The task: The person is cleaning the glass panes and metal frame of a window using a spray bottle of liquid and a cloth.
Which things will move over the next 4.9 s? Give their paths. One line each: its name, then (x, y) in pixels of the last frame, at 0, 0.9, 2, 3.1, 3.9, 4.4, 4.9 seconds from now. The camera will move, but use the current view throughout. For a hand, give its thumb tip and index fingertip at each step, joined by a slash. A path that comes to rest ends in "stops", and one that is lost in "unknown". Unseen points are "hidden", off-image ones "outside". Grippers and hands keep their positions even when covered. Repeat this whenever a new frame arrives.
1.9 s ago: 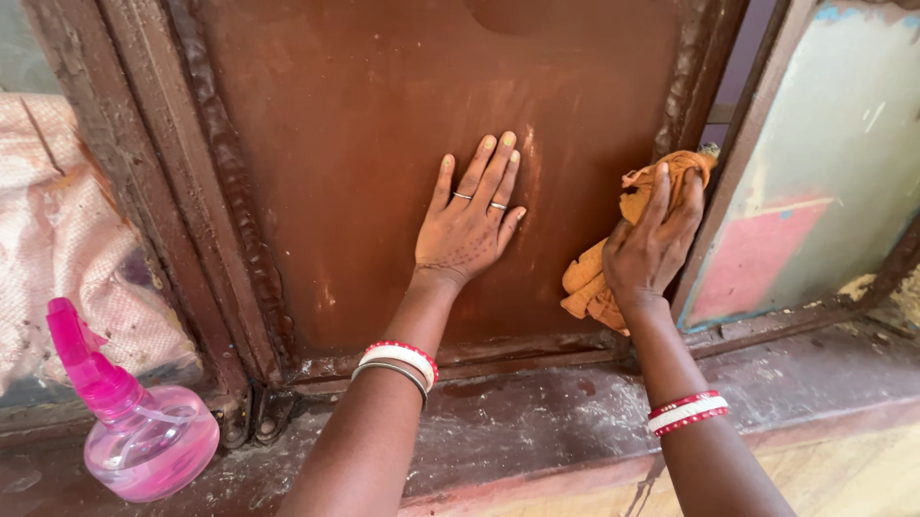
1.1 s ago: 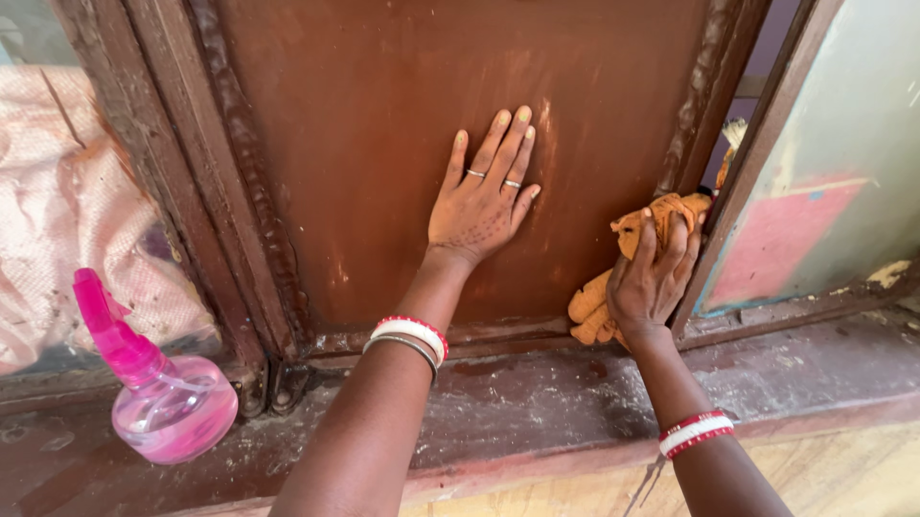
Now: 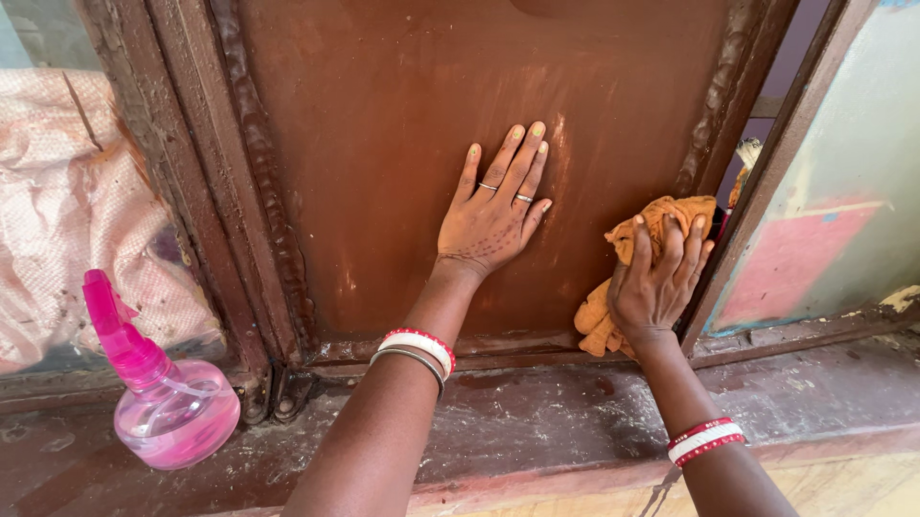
orange cloth: (644, 270) (675, 206) (670, 221) (624, 183) (665, 173) (697, 151) (682, 195)
right hand: (632, 254)/(640, 219) (672, 175)/(703, 130) (665, 191)/(693, 145) (611, 152)/(615, 105) (682, 142)/(673, 80) (700, 132)/(713, 65) (681, 172)/(694, 120)

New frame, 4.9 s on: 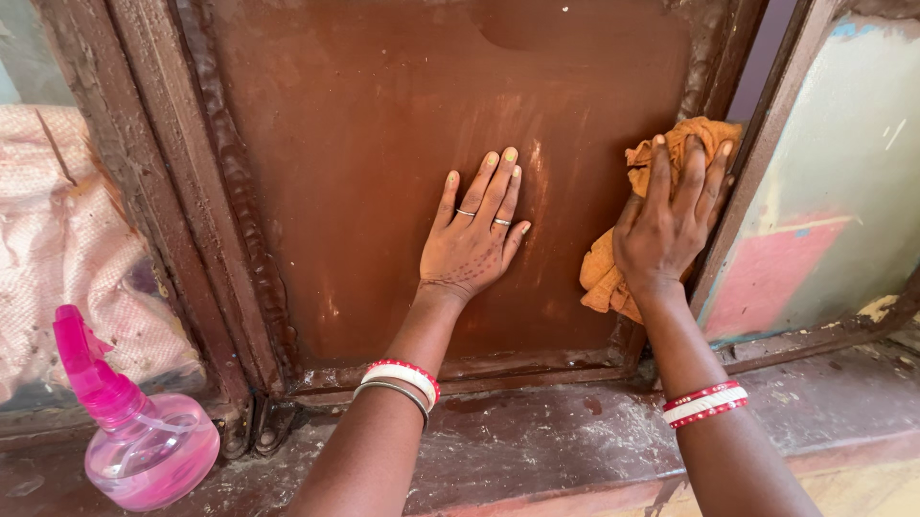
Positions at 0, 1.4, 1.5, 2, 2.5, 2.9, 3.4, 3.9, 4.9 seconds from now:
orange cloth: (657, 215) (661, 197) (665, 178) (688, 105) (682, 109) (664, 48) (566, 41) (405, 47) (515, 63)
left hand: (526, 221)/(514, 165) (524, 222)/(513, 166) (524, 222)/(514, 166) (523, 227)/(513, 171) (513, 203)/(520, 137) (456, 127)/(467, 53) (376, 83)/outside (345, 76)/outside (267, 50)/outside
right hand: (654, 193)/(664, 143) (663, 162)/(667, 112) (668, 144)/(674, 91) (687, 62)/outside (688, 55)/outside outside outside outside (473, 18)/outside

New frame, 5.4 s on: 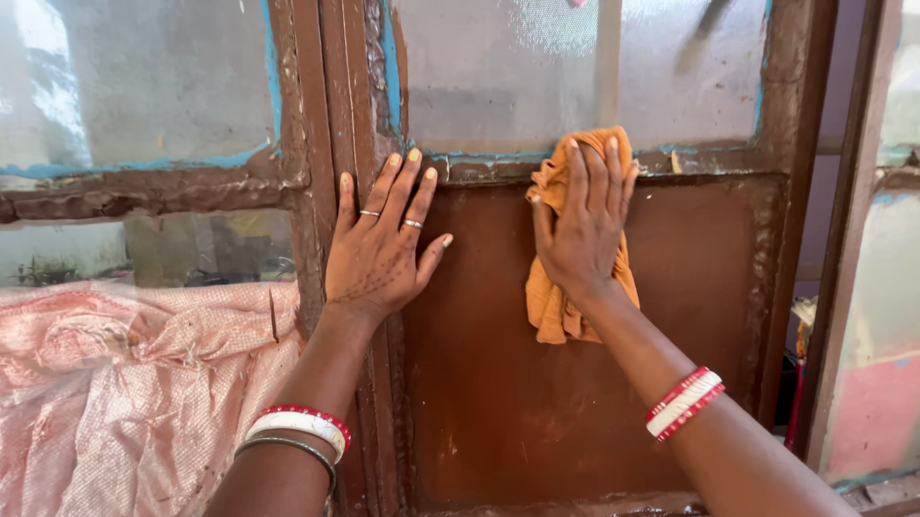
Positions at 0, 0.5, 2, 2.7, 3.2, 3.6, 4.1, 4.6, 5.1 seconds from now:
orange cloth: (579, 237) (522, 233) (459, 259) (428, 256) (429, 294) (449, 352) (426, 278) (407, 296) (418, 330)
left hand: (448, 237)/(429, 170) (446, 239)/(417, 171) (437, 240)/(394, 166) (417, 249)/(353, 153) (421, 249)/(369, 160) (425, 267)/(389, 184) (392, 238)/(356, 174) (386, 260)/(362, 199) (394, 304)/(365, 250)
right hand: (539, 197)/(574, 144) (491, 203)/(487, 149) (414, 237)/(407, 190) (376, 241)/(364, 188) (377, 276)/(363, 234) (409, 341)/(378, 319) (393, 254)/(362, 210) (362, 275)/(353, 233) (373, 319)/(359, 279)

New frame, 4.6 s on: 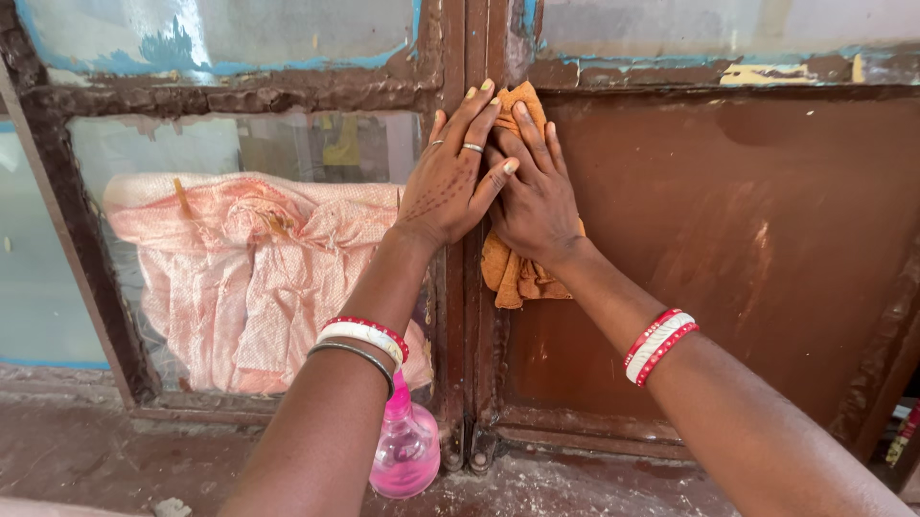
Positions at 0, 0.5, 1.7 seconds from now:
orange cloth: (526, 201) (533, 234) (538, 330)
left hand: (513, 162)/(494, 100) (513, 207)/(490, 154) (504, 318)/(476, 269)
right hand: (486, 178)/(482, 136) (493, 220)/(483, 181) (500, 329)/(483, 298)

